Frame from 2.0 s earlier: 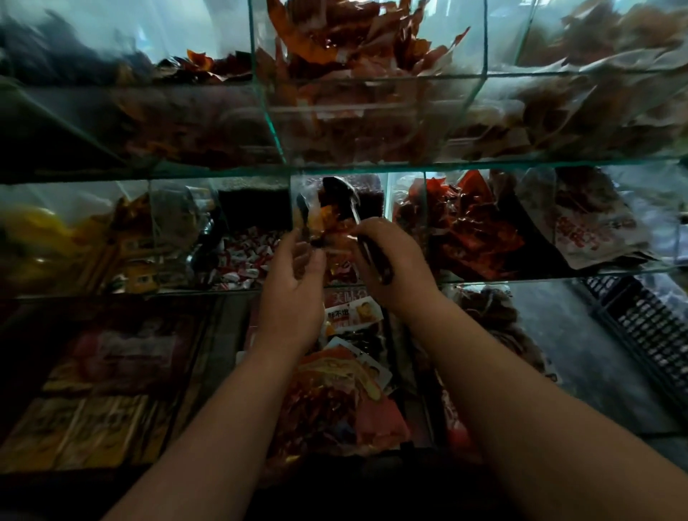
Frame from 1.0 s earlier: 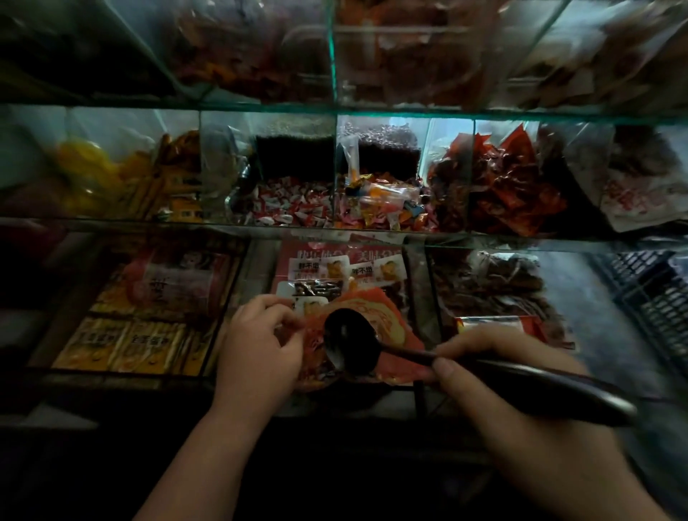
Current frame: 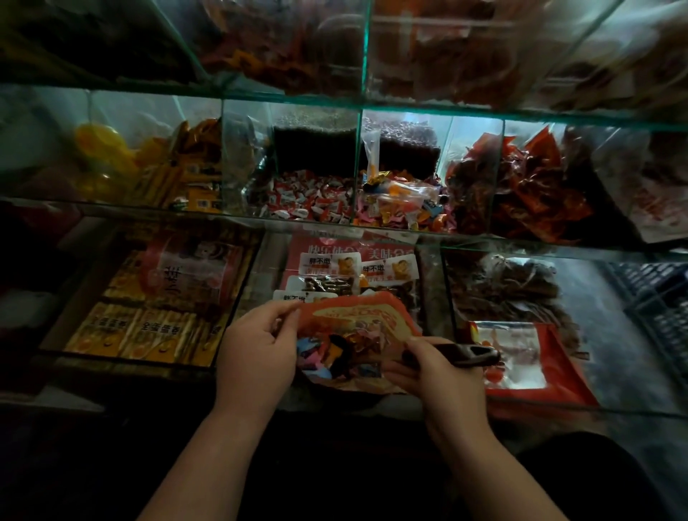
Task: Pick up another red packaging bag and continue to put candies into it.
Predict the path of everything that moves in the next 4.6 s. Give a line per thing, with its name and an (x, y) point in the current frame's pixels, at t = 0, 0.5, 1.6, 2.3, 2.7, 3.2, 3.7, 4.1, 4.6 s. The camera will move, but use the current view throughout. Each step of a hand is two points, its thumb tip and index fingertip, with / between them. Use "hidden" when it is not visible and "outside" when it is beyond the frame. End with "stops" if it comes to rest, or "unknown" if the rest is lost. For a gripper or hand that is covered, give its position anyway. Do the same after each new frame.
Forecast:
black ladle with steel and black handle: (406, 353) (471, 354) (570, 320) (483, 168) (459, 176) (535, 294) (500, 361) (369, 363) (359, 352)
orange-red candy bag with clear window: (353, 344) (367, 329) (372, 345) (372, 345) (372, 345) (372, 345) (372, 345) (355, 328) (350, 331)
left hand: (295, 307)/(305, 300) (402, 358)/(418, 355) (391, 264)/(389, 251) (413, 180)/(397, 160) (414, 187)/(401, 161) (356, 281)/(355, 246) (312, 310)/(305, 296) (303, 305)/(310, 299) (296, 311)/(305, 305)
right hand: (406, 341)/(400, 345) (481, 321)/(470, 336) (548, 328)/(561, 310) (491, 155)/(489, 155) (446, 187)/(445, 176) (564, 276)/(552, 289) (479, 335)/(473, 358) (353, 391)/(342, 371) (348, 344)/(346, 356)

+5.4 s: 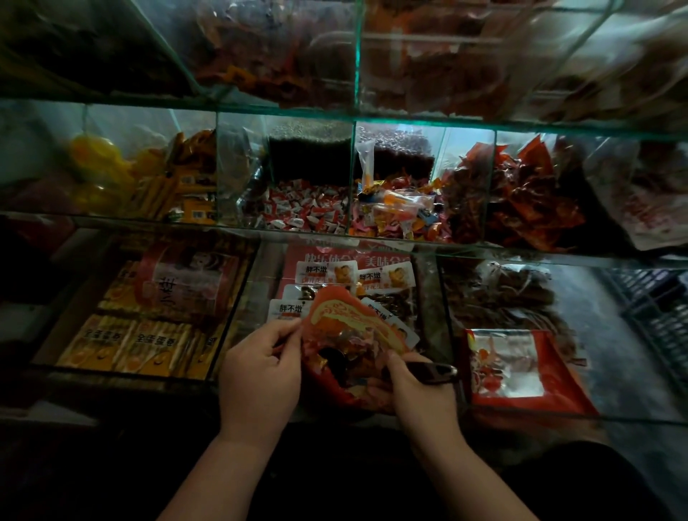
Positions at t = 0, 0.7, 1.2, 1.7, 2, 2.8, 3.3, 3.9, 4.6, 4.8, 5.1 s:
black ladle with steel and black handle: (387, 368) (385, 367) (403, 370) (469, 366) (508, 368) (577, 254) (438, 181) (453, 181) (524, 367) (429, 377) (369, 378)
orange-red candy bag with clear window: (353, 349) (346, 349) (345, 348) (370, 357) (370, 357) (370, 357) (370, 357) (370, 357) (370, 357) (349, 348) (362, 347)
left hand: (296, 328)/(305, 322) (297, 334)/(305, 325) (293, 328)/(302, 327) (348, 333)/(350, 318) (381, 324)/(362, 291) (436, 205)/(425, 175) (384, 205)/(380, 179) (387, 204)/(381, 180) (324, 322)/(316, 298) (301, 337)/(301, 316) (309, 337)/(317, 323)
right hand: (388, 347)/(378, 359) (380, 350)/(373, 360) (412, 348)/(400, 356) (472, 364)/(472, 352) (499, 375)/(493, 352) (560, 243)/(573, 242) (441, 174)/(455, 174) (447, 193)/(444, 185) (547, 366)/(545, 349) (423, 394)/(417, 377) (363, 407)/(345, 380)

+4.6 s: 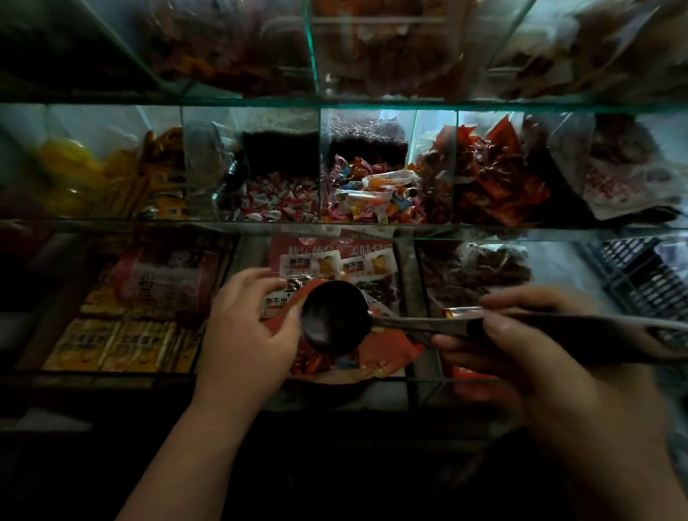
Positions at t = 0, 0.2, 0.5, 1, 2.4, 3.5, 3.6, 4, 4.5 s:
black ladle with steel and black handle: (468, 328) (389, 347) (344, 358) (355, 332) (372, 345) (477, 335) (489, 334) (525, 270) (458, 149)
orange-red candy bag with clear window: (349, 344) (328, 333) (340, 331) (330, 332) (324, 341) (349, 340) stops
left hand: (296, 306)/(287, 284) (276, 323)/(275, 303) (284, 322)/(291, 309) (274, 316)/(277, 302) (256, 311)/(259, 297) (352, 309)/(336, 280) (355, 306)/(342, 280) (383, 218)/(374, 201) (357, 190)/(344, 164)
right hand: (489, 325)/(484, 309) (384, 364)/(378, 349) (339, 386)/(321, 361) (356, 334)/(346, 337) (374, 330)/(366, 335) (461, 331)/(474, 322) (468, 333)/(479, 321) (531, 262)/(517, 256) (464, 137)/(470, 128)

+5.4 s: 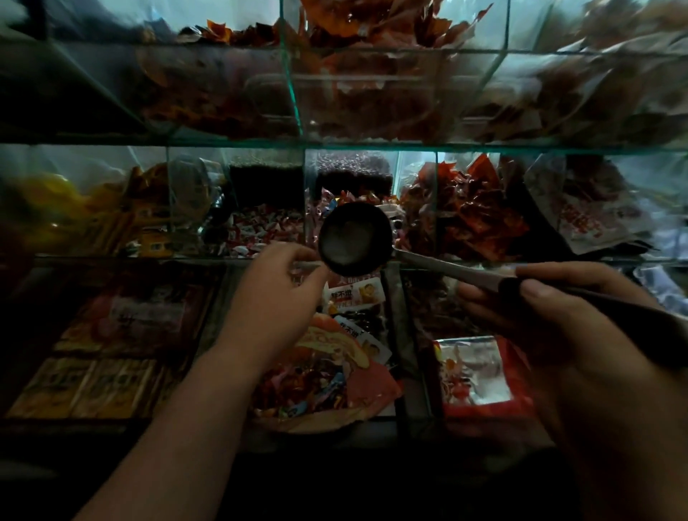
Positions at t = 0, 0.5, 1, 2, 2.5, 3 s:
black ladle with steel and black handle: (399, 306) (369, 395) (339, 395) (389, 386) (423, 386) (473, 389)
left hand: (326, 262)/(323, 260) (264, 371)/(278, 358) (253, 362)/(272, 343) (249, 359)/(259, 343) (328, 366)/(316, 335) (333, 353)/(335, 342)

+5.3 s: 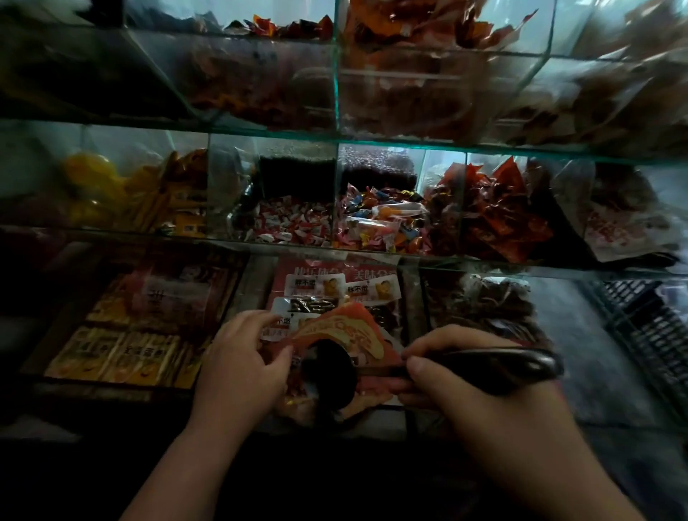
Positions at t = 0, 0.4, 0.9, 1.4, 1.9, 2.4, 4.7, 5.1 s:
black ladle with steel and black handle: (414, 372) (333, 371) (353, 360) (355, 367) (396, 361) (458, 362) (377, 356) (319, 357)
orange-red candy bag with clear window: (339, 357) (324, 350) (318, 351) (321, 350) (328, 349) (334, 350) (321, 356) (306, 335)
left hand: (291, 343)/(282, 320) (277, 336)/(285, 339) (269, 330)/(278, 319) (266, 330)/(271, 320) (277, 328)/(282, 312) (342, 337)/(329, 322) (293, 342)/(275, 311) (262, 330)/(277, 331)
right hand: (400, 365)/(396, 363) (324, 386)/(315, 377) (356, 338)/(348, 341) (359, 347)/(350, 354) (409, 330)/(398, 346) (452, 351)/(460, 351) (360, 357)/(362, 358) (313, 358)/(307, 363)

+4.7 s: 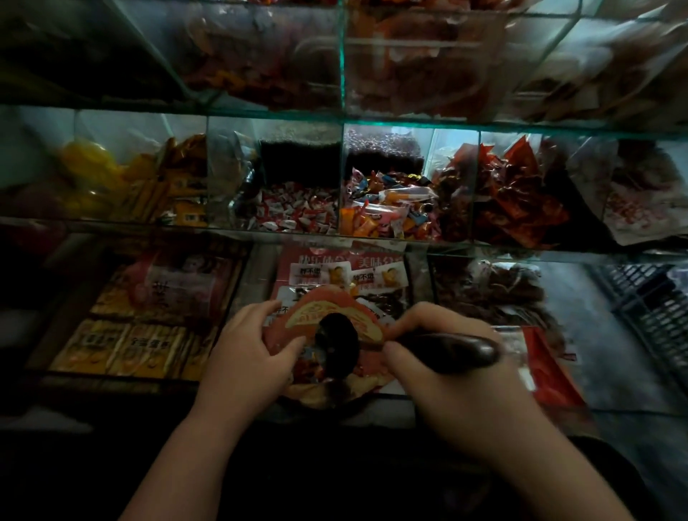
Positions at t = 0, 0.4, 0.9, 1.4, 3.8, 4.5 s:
black ladle with steel and black handle: (392, 347) (329, 347) (345, 340) (409, 344) (486, 294) (331, 361)
orange-red candy bag with clear window: (331, 346) (316, 326) (306, 326) (323, 331) (356, 338) (315, 330)
left hand: (302, 332)/(282, 301) (270, 321)/(285, 321) (263, 324)/(277, 317) (279, 318)/(267, 290) (331, 257)/(315, 219) (265, 326)/(276, 317)
right hand: (374, 349)/(376, 349) (323, 348)/(316, 353) (339, 335)/(338, 335) (419, 325)/(412, 333) (463, 288)/(470, 293) (323, 373)/(317, 366)

